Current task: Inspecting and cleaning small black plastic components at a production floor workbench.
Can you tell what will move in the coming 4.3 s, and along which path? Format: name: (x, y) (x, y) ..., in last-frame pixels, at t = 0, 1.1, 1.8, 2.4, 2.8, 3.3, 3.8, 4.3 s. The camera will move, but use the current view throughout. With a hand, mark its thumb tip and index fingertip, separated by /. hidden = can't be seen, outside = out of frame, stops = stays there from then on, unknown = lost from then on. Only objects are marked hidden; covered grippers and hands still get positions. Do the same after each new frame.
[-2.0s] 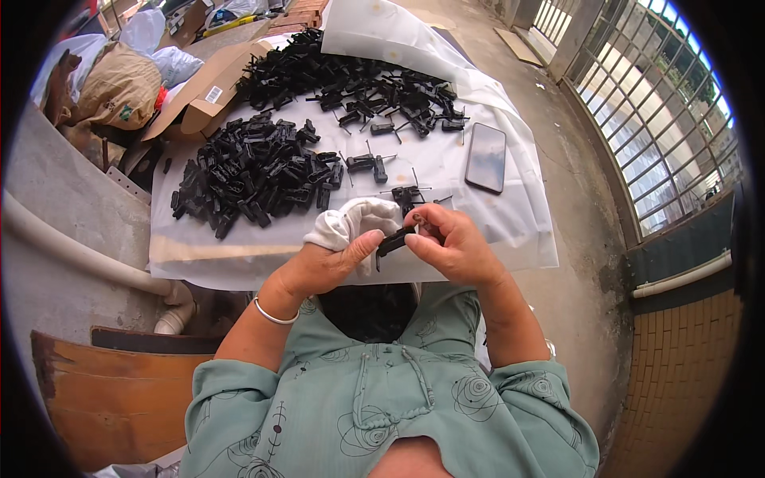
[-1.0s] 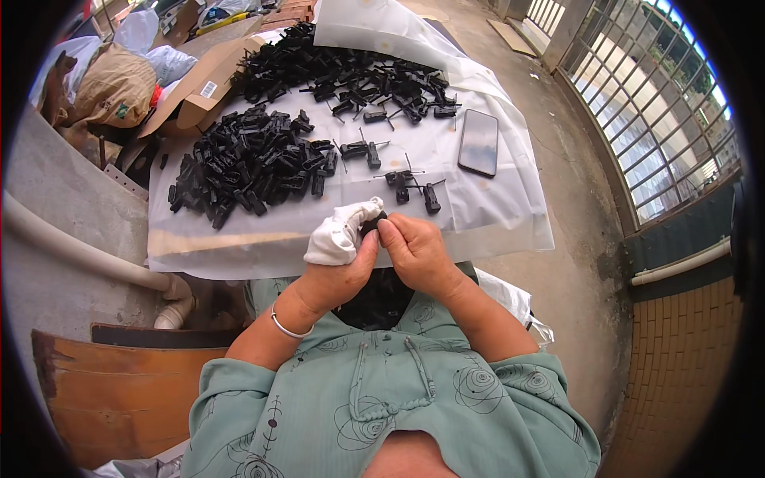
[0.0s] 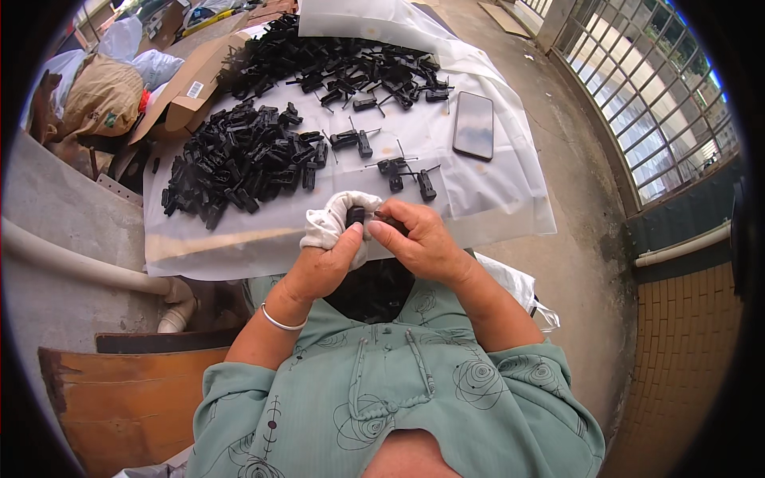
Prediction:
small black plastic component: (426, 185) (414, 191) (373, 210) (367, 210) (363, 212) (351, 202) (362, 218) (360, 221)
left hand: (362, 228)/(373, 206) (355, 203)/(370, 202) (369, 227)/(372, 201) (368, 222)/(365, 196) (365, 222)/(363, 196) (355, 210)/(353, 188) (366, 229)/(375, 211) (360, 231)/(369, 216)
right hand: (372, 224)/(379, 227) (421, 206)/(419, 183) (380, 212)/(389, 211) (370, 209)/(376, 226) (368, 210)/(376, 227) (378, 227)/(378, 223) (374, 224)/(380, 218) (366, 225)/(378, 233)

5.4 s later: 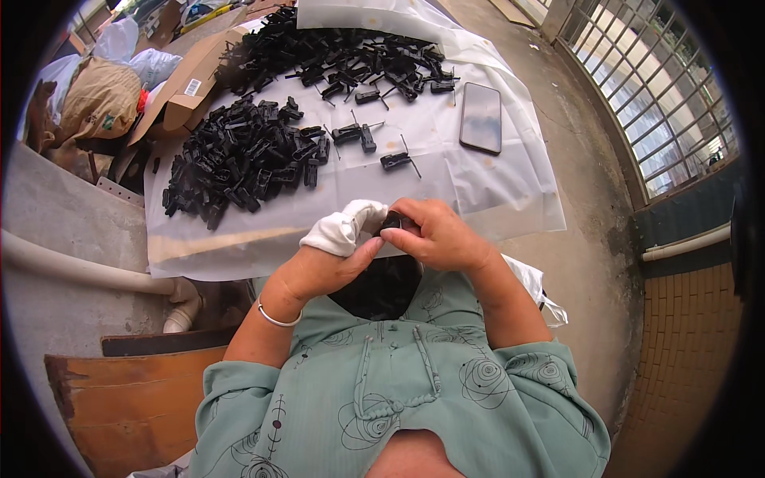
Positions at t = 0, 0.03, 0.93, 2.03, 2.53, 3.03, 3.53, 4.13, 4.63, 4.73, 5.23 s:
small black plastic component: (396, 221) (394, 220) (380, 211) (376, 213) (380, 214) (369, 218) (343, 202) (352, 213) (355, 219) stops
left hand: (376, 233)/(384, 209) (376, 234)/(382, 211) (374, 218)/(376, 204) (369, 224)/(369, 202) (377, 240)/(377, 207) (371, 231)/(367, 201) (350, 210)/(348, 184) (349, 221)/(362, 189) (360, 234)/(370, 206) stops
right hand: (391, 236)/(392, 216) (389, 238)/(389, 217) (369, 241)/(375, 222) (382, 222)/(385, 220) (377, 214)/(388, 220) (377, 220)/(392, 230) (383, 221)/(382, 219) (382, 250)/(376, 240) (374, 226)/(378, 225) (376, 225)/(378, 227) (363, 227)/(376, 231)

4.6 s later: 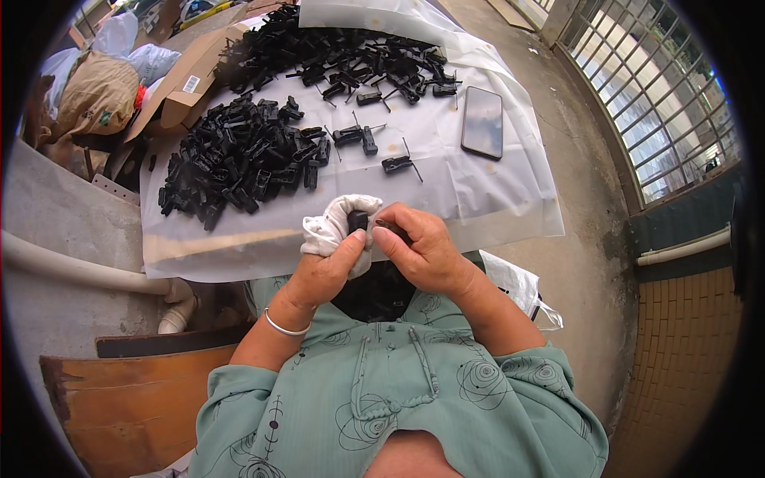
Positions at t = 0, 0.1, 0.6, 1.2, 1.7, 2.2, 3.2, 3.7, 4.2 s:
small black plastic component: (397, 163) (397, 163) (397, 163) (397, 163) (397, 163) (392, 178) (386, 219) (374, 223) (374, 234)
left hand: (361, 238)/(372, 210) (360, 237)/(370, 210) (360, 237)/(369, 213) (364, 243)/(371, 228) (350, 223)/(350, 194) (331, 202)/(340, 172) (381, 223)/(384, 207) (373, 237)/(373, 210) (376, 244)/(374, 218)
right hand: (376, 231)/(380, 229) (378, 229)/(380, 232) (364, 232)/(378, 235) (369, 236)/(376, 242) (375, 228)/(387, 239) (417, 187)/(425, 182) (369, 258)/(378, 241) (389, 225)/(395, 231) (381, 233)/(387, 247)

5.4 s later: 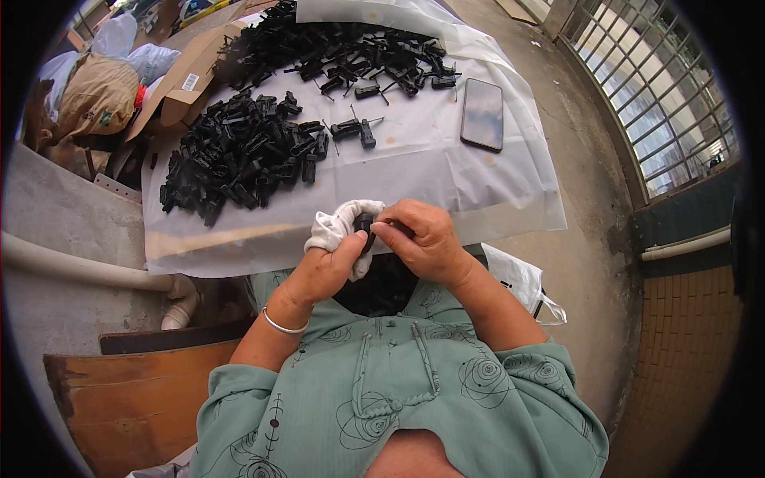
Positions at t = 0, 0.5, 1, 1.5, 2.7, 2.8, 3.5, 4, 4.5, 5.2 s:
small black plastic component: (367, 134) (367, 134) (367, 134) (367, 134) (366, 209) (364, 208) (357, 204) (345, 200) (360, 219) (353, 219)
left hand: (361, 233)/(373, 210) (362, 234)/(372, 217) (359, 237)/(365, 217) (269, 164)/(258, 119) (368, 227)/(371, 201) (368, 225)/(369, 200) (363, 211)/(358, 185) (347, 205)/(352, 176) (357, 223)/(370, 197) (356, 228)/(363, 210)
right hand: (377, 229)/(382, 225) (373, 228)/(380, 237) (362, 233)/(370, 240) (376, 167)/(394, 164) (375, 206)/(385, 210) (374, 208)/(384, 213) (373, 210)/(377, 219) (390, 223)/(383, 216) (378, 230)/(382, 226) (359, 223)/(366, 234)

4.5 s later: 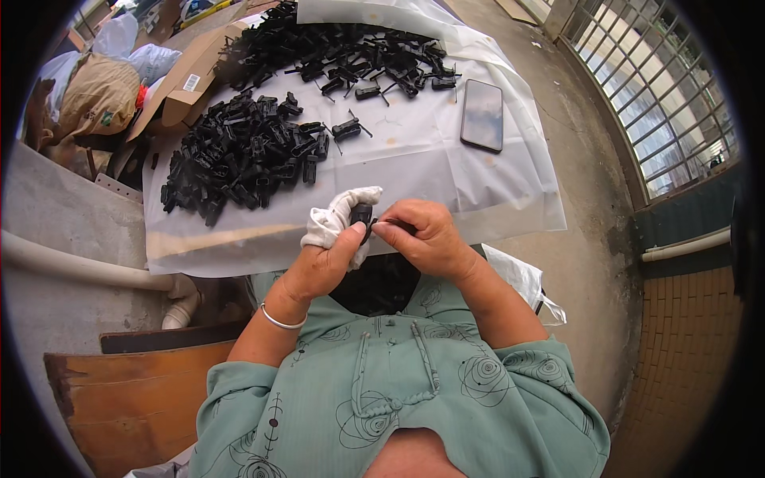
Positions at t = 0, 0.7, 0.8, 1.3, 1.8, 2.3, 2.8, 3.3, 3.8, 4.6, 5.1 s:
small black plastic component: (347, 133) (347, 133) (347, 133) (347, 133) (347, 195) (345, 198) (344, 200) (355, 189) (372, 219) (358, 213) (358, 216)
left hand: (357, 224)/(370, 197) (356, 228)/(363, 210) (352, 231)/(362, 214) (296, 178)/(288, 143) (348, 198)/(338, 173) (357, 209)/(339, 183) (355, 203)/(346, 186) (350, 197)/(346, 185) (364, 228)/(373, 211) (364, 230)/(362, 201) (361, 227)/(358, 200)
right hand: (378, 230)/(382, 226) (360, 223)/(367, 234) (357, 223)/(366, 233) (371, 140)/(381, 135) (365, 204)/(377, 212) (369, 215)/(376, 232) (357, 225)/(370, 224) (355, 221)/(367, 221) (355, 254)/(367, 246) (373, 215)/(381, 224) (364, 216)/(375, 228)

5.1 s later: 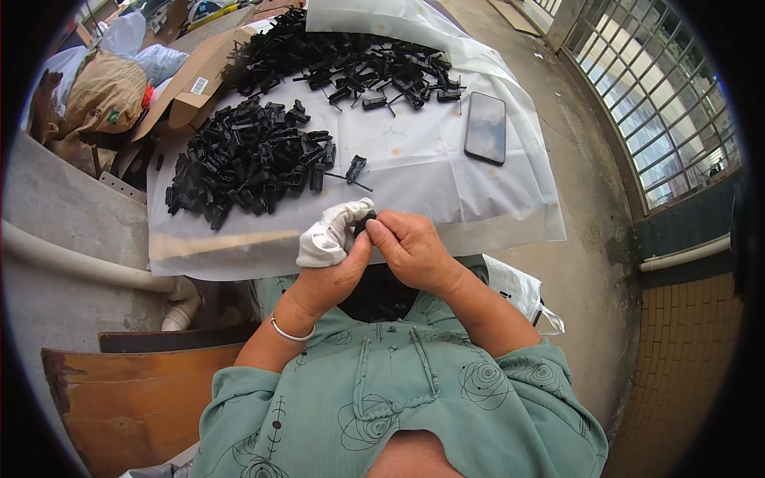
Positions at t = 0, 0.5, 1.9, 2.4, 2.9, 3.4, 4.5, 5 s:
small black plastic component: (365, 223) (362, 218) (350, 229) (355, 241) (353, 232) hidden hidden hidden
small black plastic component: (355, 168) (355, 168) (355, 168) (355, 168) (355, 168) (358, 168) (372, 215) (344, 201)
left hand: (367, 234)/(364, 209) (364, 233)/(365, 211) (348, 227)/(354, 204) (362, 253)/(373, 231) (355, 242)/(362, 230) (313, 189)/(306, 152) (371, 230)/(372, 204) (355, 212)/(353, 185)
right hand: (371, 224)/(381, 236) (370, 225)/(374, 241) (378, 246)/(378, 236) (371, 246)/(380, 240) (362, 235)/(371, 244) (372, 190)/(381, 186) (376, 220)/(381, 234) (375, 221)/(378, 225)

